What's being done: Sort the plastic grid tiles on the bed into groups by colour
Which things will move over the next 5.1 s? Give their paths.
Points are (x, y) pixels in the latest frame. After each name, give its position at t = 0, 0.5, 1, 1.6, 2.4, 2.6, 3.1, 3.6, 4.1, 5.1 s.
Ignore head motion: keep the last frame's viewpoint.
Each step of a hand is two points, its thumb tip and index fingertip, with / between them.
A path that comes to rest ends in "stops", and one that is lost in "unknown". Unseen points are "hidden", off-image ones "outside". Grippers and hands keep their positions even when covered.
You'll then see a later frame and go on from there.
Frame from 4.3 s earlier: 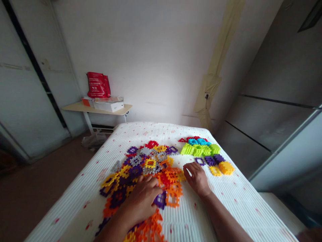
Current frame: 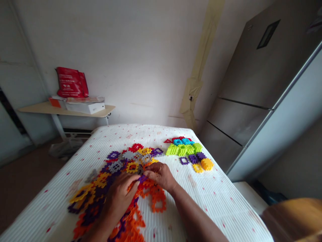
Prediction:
purple four-pane grid tile: (142, 177) (139, 172) (138, 173) (139, 174) (192, 157) (192, 157) (192, 157) (192, 158) (192, 158) hidden
purple four-pane grid tile: hidden hidden hidden hidden hidden hidden hidden (114, 178) (118, 170) (189, 155)
left hand: (137, 180)/(140, 177) (134, 178)/(132, 179) (135, 179)/(136, 181) (136, 179)/(133, 176) (137, 176)/(134, 171) (137, 177)/(134, 171) (126, 173)/(123, 168) (110, 183)/(113, 175) (115, 172)/(116, 167) (134, 176)/(132, 171)
right hand: (145, 173)/(145, 173) (145, 179)/(147, 169) (138, 186)/(144, 165) (141, 187)/(143, 169) (195, 160)/(194, 159) (196, 160)/(195, 160) (195, 160)/(194, 160) (185, 158)/(184, 160) (175, 161)/(173, 160) (189, 157)/(189, 152)

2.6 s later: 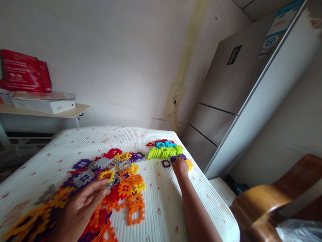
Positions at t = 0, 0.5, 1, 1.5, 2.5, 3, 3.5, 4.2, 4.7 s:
purple four-pane grid tile: hidden hidden (80, 193) (87, 182) (171, 158) (174, 159) stops
left hand: (110, 188)/(108, 182) (96, 185)/(93, 180) (74, 200)/(79, 190) (81, 186)/(84, 179) (107, 187)/(105, 181) (107, 188)/(107, 183) (67, 183)/(68, 180) (76, 194)/(83, 185) (35, 201)/(53, 190)
right hand: (177, 163)/(176, 163) (176, 163)/(176, 163) (167, 161)/(166, 163) (156, 165)/(154, 165) (171, 160)/(171, 155) (176, 162)/(177, 160) (173, 159)/(173, 157) (164, 162)/(161, 162) (163, 163)/(160, 162)

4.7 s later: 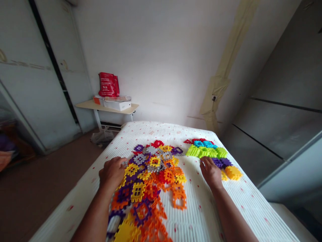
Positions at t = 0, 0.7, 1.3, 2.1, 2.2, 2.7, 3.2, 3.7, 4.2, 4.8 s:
solid purple tile: hidden hidden (131, 174) (140, 166) (153, 172) (161, 175) (198, 154) (230, 158) (227, 160) (225, 160)
left hand: (120, 164)/(126, 161) (127, 169)/(131, 164) (130, 178)/(133, 172) (144, 166)/(146, 165) (145, 171)/(151, 167) (152, 173)/(160, 172) (153, 172)/(159, 167) (151, 172)/(155, 168) stops
right hand: (203, 161)/(199, 160) (203, 162)/(200, 161) (202, 163)/(199, 161) (190, 165)/(187, 165) (180, 170)/(178, 169) (158, 186)/(162, 176) (196, 160)/(196, 153) (229, 160)/(231, 160) (226, 162)/(228, 161) (225, 163)/(228, 161)

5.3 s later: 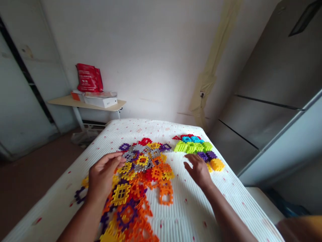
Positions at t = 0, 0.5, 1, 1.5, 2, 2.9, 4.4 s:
solid purple tile: hidden hidden hidden hidden hidden (120, 195) (130, 180)
purple open frame tile: (127, 214) (128, 212) (139, 181) (144, 176) (150, 169) stops
left hand: (121, 158)/(120, 154) (104, 175)/(107, 169) (102, 196)/(105, 182) (115, 192)/(126, 177) (126, 193)/(131, 182) (125, 194)/(126, 189) (130, 176)/(134, 168)
right hand: (186, 162)/(183, 157) outside/(118, 241) (139, 205)/(135, 197) (148, 195)/(143, 188) (147, 191)/(142, 178) (148, 185)/(145, 177) (146, 187)/(147, 175)

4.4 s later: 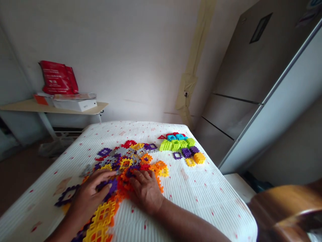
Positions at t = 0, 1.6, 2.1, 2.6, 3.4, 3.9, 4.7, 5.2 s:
solid purple tile: (107, 187) (194, 144) (194, 148) stops
solid purple tile: hidden (106, 193) (106, 193) (106, 193) (106, 193) (106, 193) (106, 182) (140, 161)
right hand: (129, 191)/(129, 179) (194, 148)/(195, 145) (197, 151)/(197, 149) (196, 152)/(197, 148) (158, 169)/(153, 167) (105, 196)/(111, 195) (110, 187)/(107, 185) (146, 160)/(147, 162)

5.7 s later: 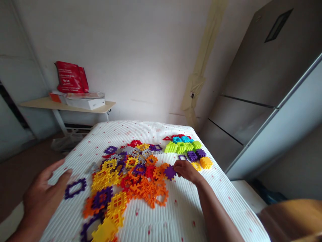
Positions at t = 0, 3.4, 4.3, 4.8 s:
solid purple tile: (170, 172) (201, 152) stops
left hand: (71, 169)/(63, 163) (80, 170)/(80, 169) (98, 207)/(104, 200) (96, 206)/(100, 201)
right hand: (177, 169)/(176, 173) (201, 152)/(203, 149) (166, 171)/(164, 175) (165, 172)/(163, 172)

